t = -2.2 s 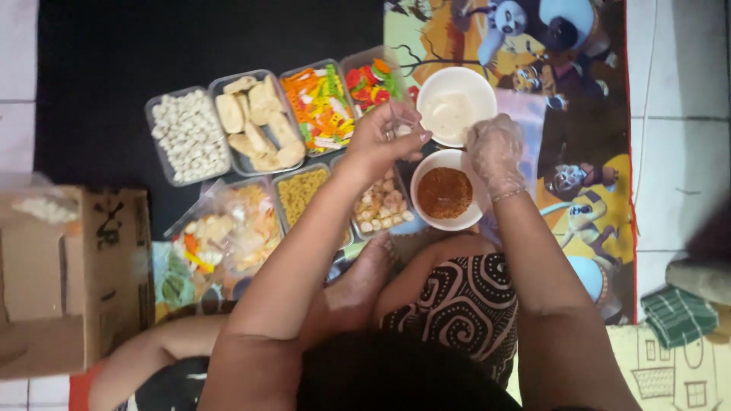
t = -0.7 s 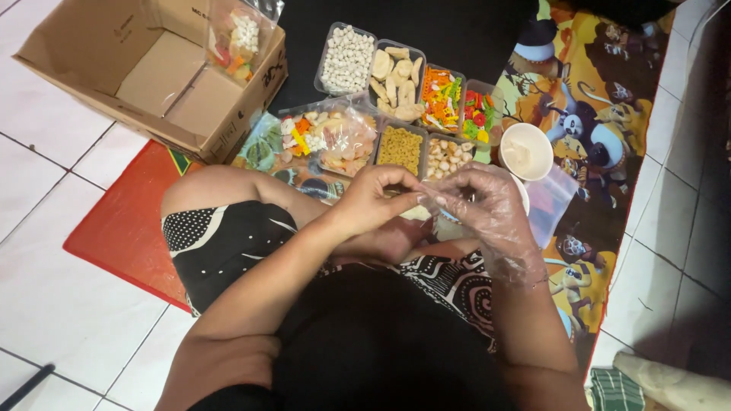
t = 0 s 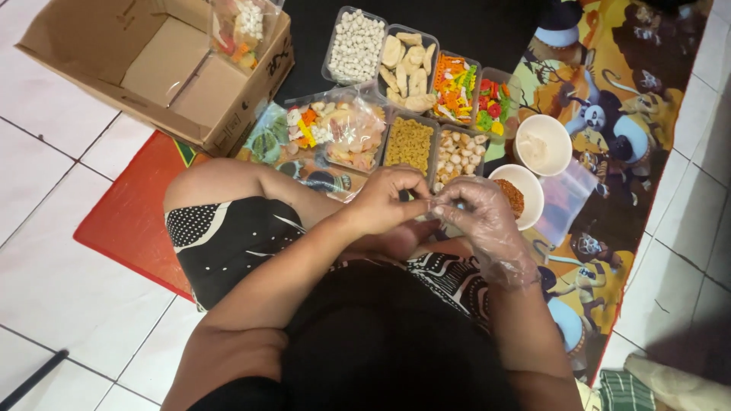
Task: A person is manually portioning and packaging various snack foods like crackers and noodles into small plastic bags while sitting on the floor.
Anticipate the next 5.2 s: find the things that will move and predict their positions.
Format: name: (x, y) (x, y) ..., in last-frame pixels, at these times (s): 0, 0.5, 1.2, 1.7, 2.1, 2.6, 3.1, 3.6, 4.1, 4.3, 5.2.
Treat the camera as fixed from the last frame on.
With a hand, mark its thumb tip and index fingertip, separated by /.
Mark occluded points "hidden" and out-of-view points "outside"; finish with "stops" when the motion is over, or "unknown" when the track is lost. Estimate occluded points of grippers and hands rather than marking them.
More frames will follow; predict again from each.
clear zip bag of mixed colorful crackers: (324, 126) (324, 126) (324, 126) (310, 113) (318, 118) (326, 111) (326, 103) (326, 112) (361, 97) (389, 124) (442, 222)
small clear sachet of white seasoning: (428, 212) (414, 208) (410, 187) (414, 181) (406, 136) (372, 110) (360, 95) (354, 110) (393, 97) (432, 114) (464, 204)
left hand: (432, 209)/(426, 206) (407, 209)/(407, 205) (356, 159)/(346, 93) (347, 162)/(338, 81) (346, 154)/(336, 89) (349, 153)/(338, 102) (350, 151)/(340, 94) (333, 128)/(313, 84) (336, 117)/(327, 66) (373, 149)/(399, 109) (432, 233)/(461, 202)
right hand: (435, 210)/(435, 208) (407, 215)/(415, 215) (421, 188)/(423, 186) (422, 175)/(425, 177) (408, 131)/(416, 131) (379, 104)/(384, 104) (354, 87)/(354, 86) (360, 102)/(366, 100) (410, 90)/(410, 87) (465, 103)/(467, 102) (499, 189)/(495, 196)

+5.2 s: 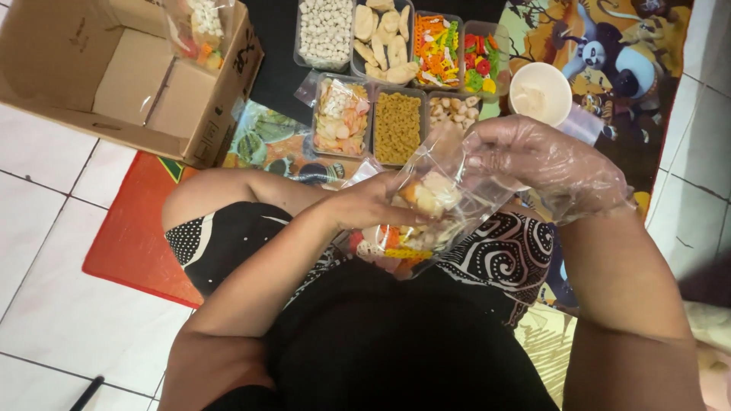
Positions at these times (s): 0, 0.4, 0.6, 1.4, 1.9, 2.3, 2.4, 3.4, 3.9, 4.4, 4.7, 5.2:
clear zip bag of mixed colorful crackers: (418, 210) (423, 219) (423, 219) (420, 225) (419, 227) (420, 229) (420, 229) (416, 221) (414, 218) (413, 212) (410, 206) (412, 212)
small clear sachet of white seasoning: (441, 187) (444, 194) (445, 192) (441, 190) (436, 193) (431, 202) (431, 204) hidden hidden hidden hidden hidden
left hand: (415, 223)/(440, 185) (425, 241)/(432, 217) (420, 216)/(423, 212) (410, 207)/(427, 199) (416, 211)/(427, 212) (417, 212)/(436, 197) (415, 212)/(437, 190) (398, 188)/(421, 188) (409, 218)/(425, 193) (401, 201)/(414, 187) (401, 197)/(409, 184) (402, 208)/(419, 189)
right hand: (474, 165)/(471, 173) (482, 173)/(470, 181) (486, 170)/(474, 183) (476, 184)/(464, 175) (476, 193)/(451, 176) (471, 194)/(448, 185) (464, 193)/(444, 187) (461, 199)/(449, 166) (446, 185)/(424, 156) (451, 169)/(439, 149) (472, 162)/(458, 143) (492, 186)/(481, 182)

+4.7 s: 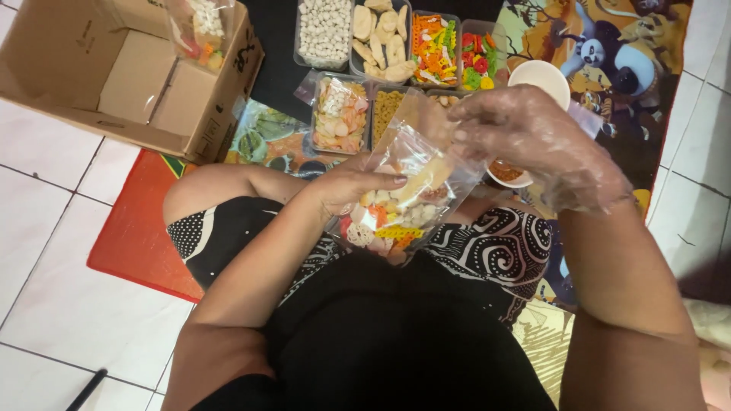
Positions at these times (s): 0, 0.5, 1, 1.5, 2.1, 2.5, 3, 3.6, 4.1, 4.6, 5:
clear zip bag of mixed colorful crackers: (404, 188) (407, 193) (420, 189) (390, 197) (371, 175) (368, 170) (369, 175) stops
left hand: (397, 183)/(406, 172) (398, 193)/(415, 175) (406, 184)/(404, 175) (388, 190)/(387, 162) (379, 165)/(373, 140) (380, 161)/(372, 135) (386, 163)/(379, 134) (385, 163)/(382, 145) stops
right hand: (465, 143)/(452, 126) (485, 168)/(475, 164) (469, 149)/(470, 126) (415, 175)/(421, 160) (385, 141)/(388, 135) (380, 129)/(399, 95) (388, 137)/(394, 134) (388, 155)/(391, 147) (375, 147)/(367, 151) (371, 127)/(378, 128) (372, 147)/(376, 146)

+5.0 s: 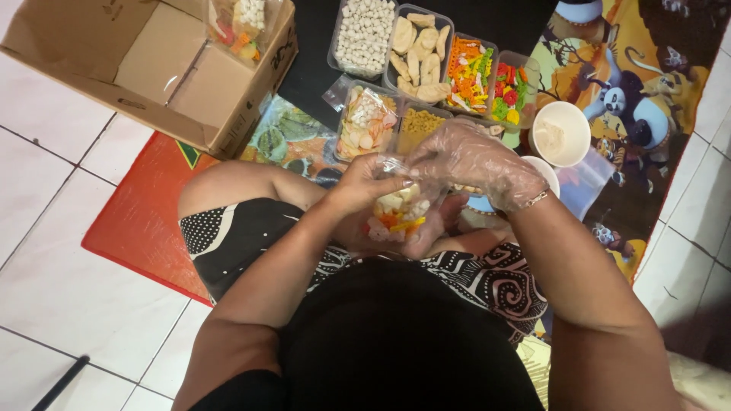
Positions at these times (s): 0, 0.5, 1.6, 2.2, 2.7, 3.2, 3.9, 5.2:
left hand: (410, 189)/(410, 169) (408, 185)/(405, 174) (402, 171)/(404, 163) (396, 165)/(395, 157) (398, 170)/(394, 159) (396, 176)/(393, 167) (392, 166)/(389, 160) (408, 182)/(407, 187)
right hand: (409, 176)/(411, 175) (410, 174)/(403, 169) (414, 176)/(418, 170) (415, 154)/(415, 149) (422, 170)/(425, 139) (409, 180)/(417, 172) (420, 183)/(428, 175) (425, 201)/(425, 197)

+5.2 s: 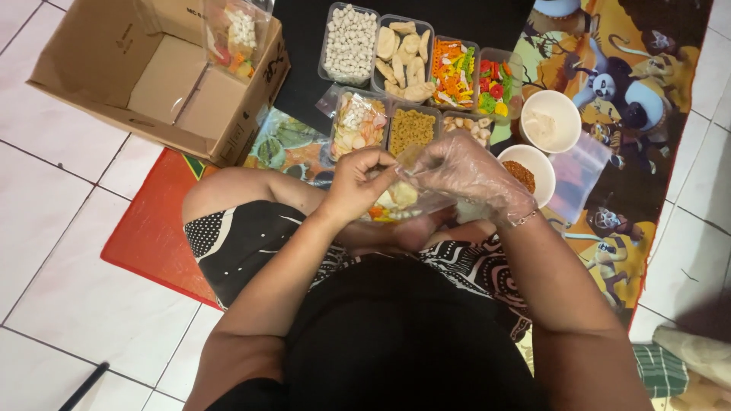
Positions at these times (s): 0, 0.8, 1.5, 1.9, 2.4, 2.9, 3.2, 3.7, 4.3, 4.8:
clear zip bag of mixed colorful crackers: (397, 194) (394, 190) (394, 189) (394, 188) (394, 189) (388, 193) (390, 193) (394, 192) (397, 197) (405, 219)
left hand: (399, 166)/(398, 171) (391, 167)/(391, 164) (391, 170)/(391, 163) (393, 168)/(392, 164) (395, 169)/(393, 166) (409, 176)/(409, 166) (402, 171)/(401, 167) (396, 169)/(390, 156) (403, 174)/(400, 167) (411, 185)/(411, 176)
right hand: (416, 182)/(416, 178) (414, 169)/(408, 173) (408, 170)/(405, 178) (410, 171)/(405, 175) (413, 176)/(412, 179) (419, 181)/(423, 187) (423, 178)/(422, 182) (431, 179)/(434, 169) (426, 177)/(427, 173) (431, 192)/(437, 184)

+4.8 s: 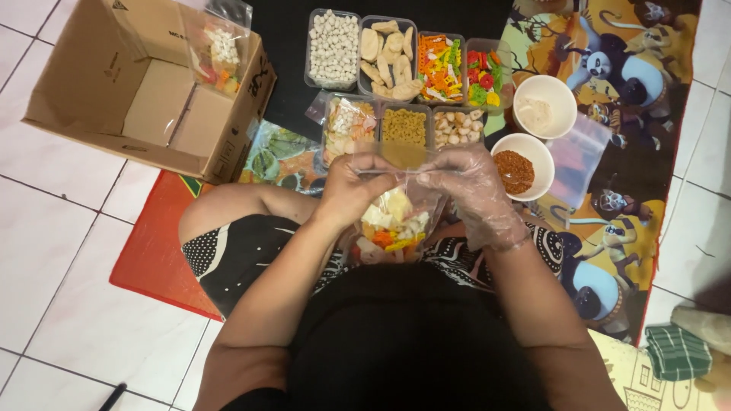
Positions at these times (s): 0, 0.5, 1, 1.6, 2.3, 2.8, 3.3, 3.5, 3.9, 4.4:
clear zip bag of mixed colorful crackers: (394, 215) (399, 230) (390, 226) (391, 220) (397, 191) (396, 199) (399, 203) stops
left hand: (397, 180)/(397, 172) (409, 196)/(405, 186) (405, 197)/(398, 181) (404, 187)/(400, 186) (382, 153)/(357, 153) (397, 184)/(404, 187) (408, 188)/(402, 192) (407, 193)/(402, 192) (405, 192)/(401, 191) (402, 186)/(403, 192)
right hand: (417, 186)/(422, 177) (406, 199)/(413, 189) (432, 179)/(458, 144) (428, 180)/(433, 179) (422, 174)/(419, 174) (402, 199)/(408, 195) (396, 218)/(401, 205) (404, 220)/(407, 208) (409, 201)/(413, 204) (410, 203)/(418, 204)

